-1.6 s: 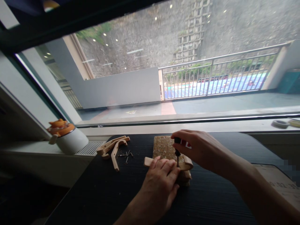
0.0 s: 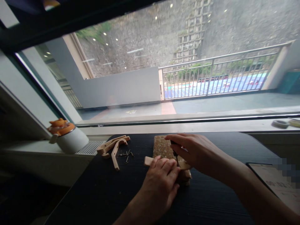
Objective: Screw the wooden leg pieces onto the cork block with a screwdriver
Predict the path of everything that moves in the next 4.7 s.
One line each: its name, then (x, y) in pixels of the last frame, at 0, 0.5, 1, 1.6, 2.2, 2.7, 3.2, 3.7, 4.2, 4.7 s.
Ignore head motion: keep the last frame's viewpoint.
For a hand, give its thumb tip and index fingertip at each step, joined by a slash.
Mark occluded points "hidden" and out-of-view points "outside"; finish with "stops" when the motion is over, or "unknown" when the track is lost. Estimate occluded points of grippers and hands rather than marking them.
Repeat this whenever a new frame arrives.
left hand: (179, 185)/(183, 168) (179, 184)/(183, 168) (179, 185)/(183, 168) (179, 185)/(183, 168) (179, 185)/(183, 168) (179, 185)/(183, 168) (180, 186)/(185, 171) (180, 187)/(184, 173) (180, 187)/(184, 174) (174, 178)/(180, 169)
right hand: (174, 144)/(164, 140) (177, 144)/(166, 138) (177, 144)/(168, 140) (176, 144)/(166, 139) (174, 144)/(164, 140) (175, 144)/(171, 141) (174, 144)/(165, 141) (177, 143)/(170, 141) (177, 145)/(165, 139) (178, 142)/(169, 138)

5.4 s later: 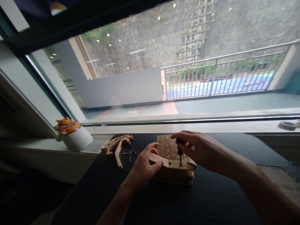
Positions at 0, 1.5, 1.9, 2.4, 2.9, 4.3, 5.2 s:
small black-handled screwdriver: (180, 150) (178, 150) (179, 146) (182, 144) (179, 150) (180, 151) (179, 152)
left hand: (160, 162)/(159, 145) (162, 165)/(164, 155) (162, 165)/(165, 155) (163, 166)/(165, 156) (165, 166)/(166, 154) (181, 170)/(177, 166) (180, 169)/(174, 168)
right hand: (180, 144)/(169, 139) (176, 144)/(166, 136) (178, 144)/(171, 135) (180, 142)/(175, 133) (179, 147)/(168, 140) (180, 144)/(167, 138) (178, 148)/(168, 143)

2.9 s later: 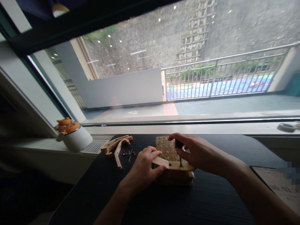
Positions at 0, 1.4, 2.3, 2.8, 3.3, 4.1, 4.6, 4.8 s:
left hand: (165, 166)/(166, 154) (181, 170)/(176, 167) (180, 169)/(174, 168) (181, 171)/(177, 166) (182, 171)/(176, 166) (183, 171)/(176, 166) (188, 151)/(183, 146) (188, 152)/(185, 140)
right hand: (178, 147)/(168, 140) (179, 144)/(167, 138) (178, 148)/(168, 144) (181, 143)/(172, 140) (182, 143)/(175, 145) (183, 142)/(176, 144) (184, 137)/(179, 139) (191, 154)/(186, 148)

